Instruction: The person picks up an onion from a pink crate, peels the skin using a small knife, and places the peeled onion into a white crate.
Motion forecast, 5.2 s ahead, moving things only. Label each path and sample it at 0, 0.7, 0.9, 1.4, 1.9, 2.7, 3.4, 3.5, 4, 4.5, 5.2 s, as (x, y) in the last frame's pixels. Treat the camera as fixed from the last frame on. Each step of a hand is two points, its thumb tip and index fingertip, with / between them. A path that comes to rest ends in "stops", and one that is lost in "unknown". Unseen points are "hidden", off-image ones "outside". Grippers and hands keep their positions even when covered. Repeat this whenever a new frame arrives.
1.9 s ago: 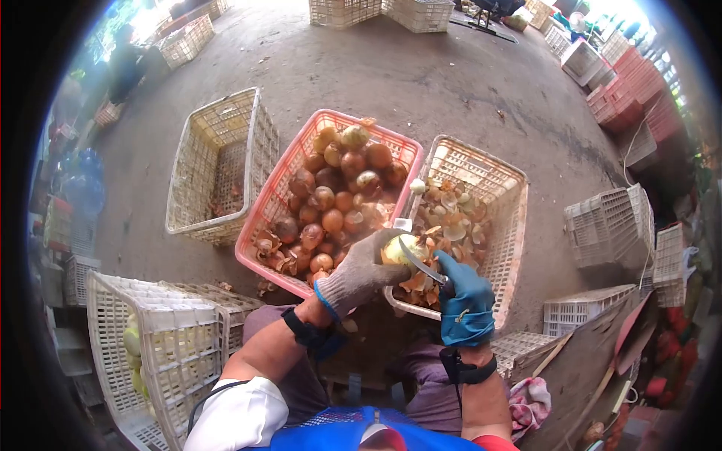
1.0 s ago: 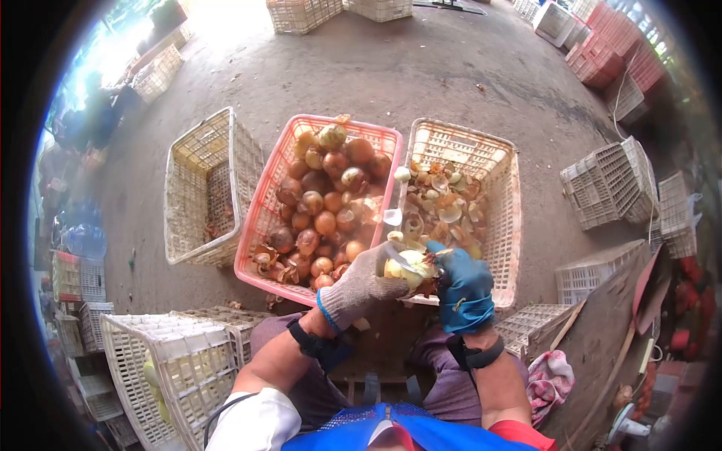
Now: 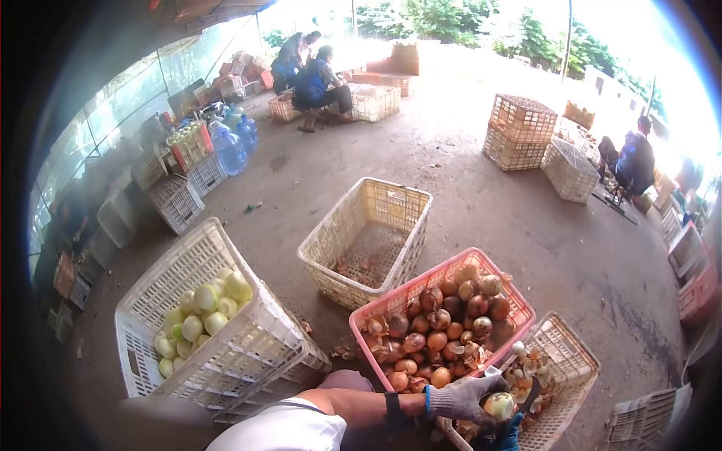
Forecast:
small curved knife: (529, 400) (536, 399) (530, 402) (521, 402) (517, 415) (504, 409) (517, 407) (522, 405) (490, 412) (528, 403) (498, 419)
pale yellow onion: (499, 406) (498, 398) (492, 400) (495, 377) (497, 379) (493, 385) (490, 387) (490, 395) (497, 401) (493, 370) (493, 360)
left hand: (492, 423)/(507, 391) (498, 407)/(505, 392) (498, 401)/(503, 394) (500, 386)/(506, 374) (496, 396)/(504, 372) (492, 398)/(499, 379) (488, 404)/(496, 382) (485, 413)/(496, 387) (495, 399)/(494, 410) (493, 391)/(500, 360) (494, 385)/(498, 349)
right hand: (490, 407)/(488, 401) (511, 399)/(512, 392) (512, 399)/(514, 392) (511, 408)/(522, 397) (507, 416)/(516, 404) (512, 420)/(515, 408) (498, 418)/(498, 409) (503, 415)/(508, 405) (502, 409)/(511, 404) (512, 417)/(527, 401) (492, 426)/(501, 416)

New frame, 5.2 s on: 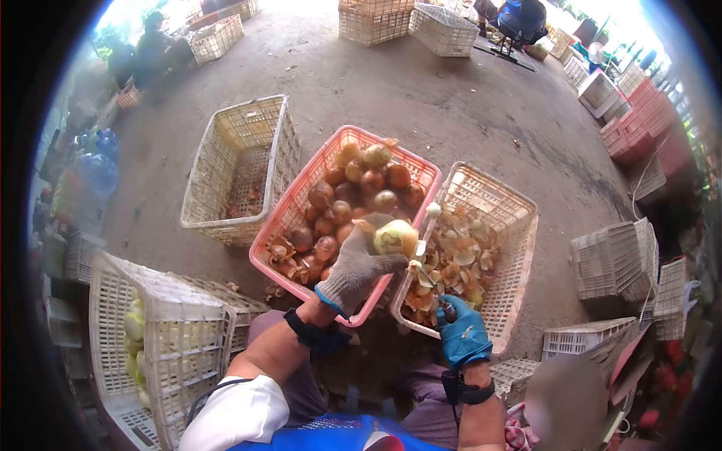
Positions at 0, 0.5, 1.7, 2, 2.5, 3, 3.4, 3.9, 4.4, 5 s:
small curved knife: (442, 299) (443, 293) (469, 264) (468, 266) (462, 267) (444, 269) (476, 266) (474, 267) (425, 283) (426, 296)
pale yellow onion: (395, 239) (407, 252) (420, 287) (413, 292) (409, 294) (402, 290) (410, 289) (417, 297) (412, 267) (423, 279)
left hand: (409, 267)/(397, 223) (421, 280)/(408, 232) (420, 313)/(430, 273) (407, 316)/(424, 278) (406, 309)/(417, 278) (408, 308)/(412, 278) (404, 292)/(416, 279) (415, 302)/(422, 282) (388, 262)/(412, 251) (409, 280)/(429, 263)
right hand: (439, 309)/(444, 294) (442, 296)/(447, 277) (442, 283)/(447, 268) (431, 283)/(435, 267) (429, 287)/(433, 271) (427, 298)/(427, 279) (446, 292)/(443, 280) (458, 287)/(463, 275) (447, 297)/(448, 267) (447, 300)/(460, 267)

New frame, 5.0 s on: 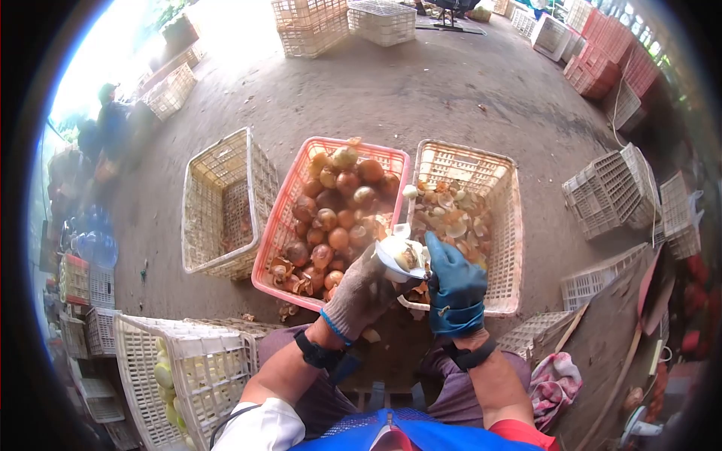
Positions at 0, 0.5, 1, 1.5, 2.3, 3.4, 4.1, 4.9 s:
small curved knife: (408, 271) (436, 261) (418, 261) (437, 231) (457, 223) (413, 271) (437, 259) (407, 283)
pale yellow onion: (399, 255) (385, 253) (395, 263) (391, 257) (390, 266) (387, 269) (405, 270) (397, 269)
left hand: (384, 258)/(402, 239) (372, 260)/(386, 238) (380, 264)/(396, 244) (376, 264)/(382, 239) (376, 256)/(387, 249) (404, 285)/(390, 243) (418, 286)/(408, 254) (410, 290)/(395, 257)
right hand: (431, 270)/(432, 235) (430, 265)/(431, 246) (435, 270)/(432, 250) (425, 259)/(413, 262) (420, 254)/(421, 253) (409, 278)/(413, 251) (434, 262)/(432, 250) (421, 280)/(420, 256)

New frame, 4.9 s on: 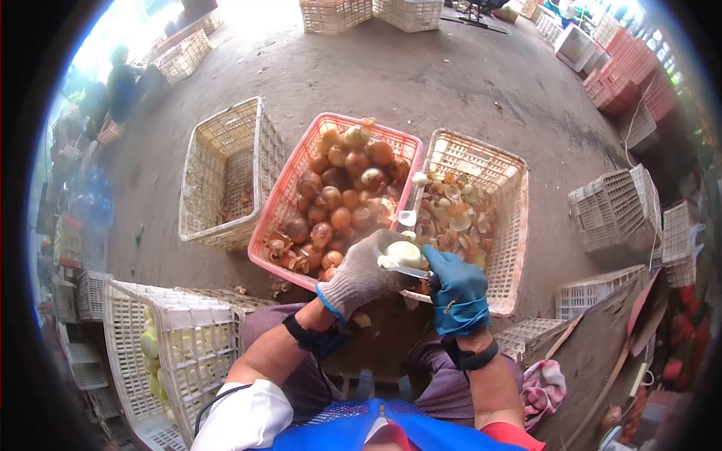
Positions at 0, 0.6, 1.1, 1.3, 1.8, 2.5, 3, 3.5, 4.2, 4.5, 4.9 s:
small curved knife: (413, 272) (410, 268) (452, 249) (449, 237) (413, 248) (419, 250) (407, 255) (415, 249) (438, 241) stops
pale yellow onion: (403, 256) (404, 257) (403, 261) (389, 241) (376, 221) (389, 223) (383, 227) (396, 262) (408, 261) stops
left hand: (414, 280)/(402, 244) (420, 282)/(407, 245) (415, 280)/(402, 246) (403, 268)/(389, 226) (394, 250)/(377, 205) (395, 231)/(395, 215) (387, 225)/(390, 216) (408, 273)/(404, 246) (393, 273)/(403, 249) (393, 271)/(404, 249) (399, 263)/(405, 242)
right hand: (428, 271)/(429, 245) (433, 268)/(432, 241) (460, 259)/(462, 238) (436, 260)/(433, 253) (402, 268)/(400, 256) (406, 268)/(407, 253) (389, 278)/(386, 272) (403, 282)/(410, 240) (413, 277)/(414, 242) (417, 276)/(418, 241) (414, 269)/(416, 239)

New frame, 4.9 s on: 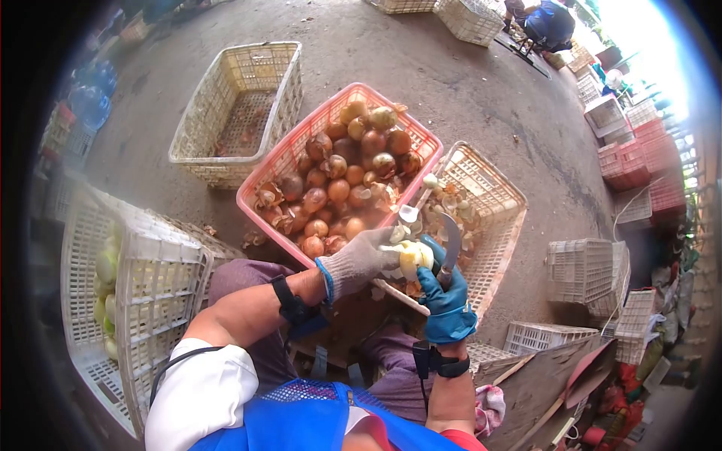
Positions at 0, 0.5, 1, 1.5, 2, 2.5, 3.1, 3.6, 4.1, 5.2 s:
small curved knife: (451, 247) (448, 239) (480, 241) (486, 251) (510, 253) (477, 251) (491, 248) (486, 246) (515, 251) (513, 257)
pale yellow onion: (414, 257) (422, 258) (442, 252) (440, 265) (463, 274) (444, 265) (421, 232) (422, 251) (77, 202) hidden
left hand: (404, 257)/(413, 239) (411, 260)/(410, 238) (359, 183)/(376, 196) (83, 219)/(86, 220) (399, 274)/(404, 246) (437, 283)/(441, 252) (421, 248)/(423, 220) (416, 250)/(416, 240) (106, 176)/(125, 155) (335, 203)/(319, 194)
right hand: (421, 268)/(429, 240) (414, 260)/(427, 241) (455, 249)/(443, 238) (456, 272)/(450, 258) (492, 271)/(460, 263) (448, 275)/(446, 255) (454, 268)/(452, 251) (449, 263)/(448, 246) (476, 263)/(471, 248) (476, 260)/(475, 252)

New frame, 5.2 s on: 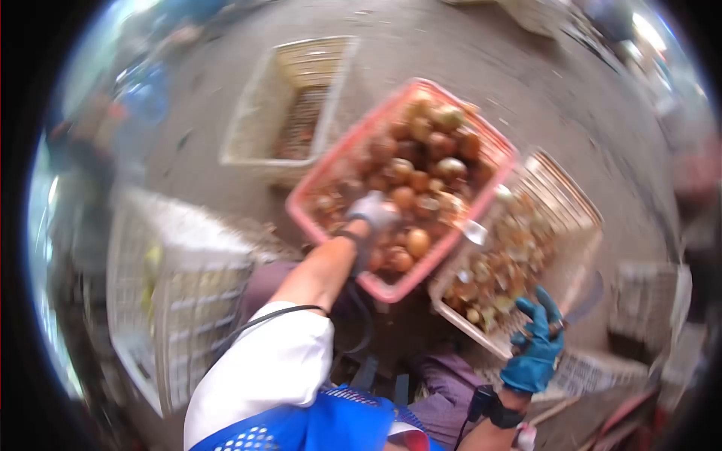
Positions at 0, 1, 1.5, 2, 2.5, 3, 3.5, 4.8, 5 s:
small curved knife: (581, 307) (478, 308) (477, 312) (504, 327) (536, 301) (552, 308) (561, 308) (586, 317) (584, 316)
reddish-brown onion: hidden (465, 293) (479, 303) (492, 314) (496, 303) (516, 300) (510, 297) (494, 257) (494, 257)
left hand: (396, 213)/(380, 201) (463, 331)/(471, 270) (479, 337)/(487, 277) (492, 342)/(500, 289) (491, 330)/(508, 278) (501, 330)/(524, 272) (498, 330)/(517, 265) (426, 249)/(409, 236) (426, 249)/(407, 225)
right hand: (541, 306)/(541, 293) (496, 320)/(503, 297) (498, 328)/(510, 301) (511, 327)/(528, 306) (518, 321)/(522, 306) (507, 323)/(508, 302) (517, 316)/(527, 298) (549, 309)/(553, 297) (546, 309)/(550, 297)

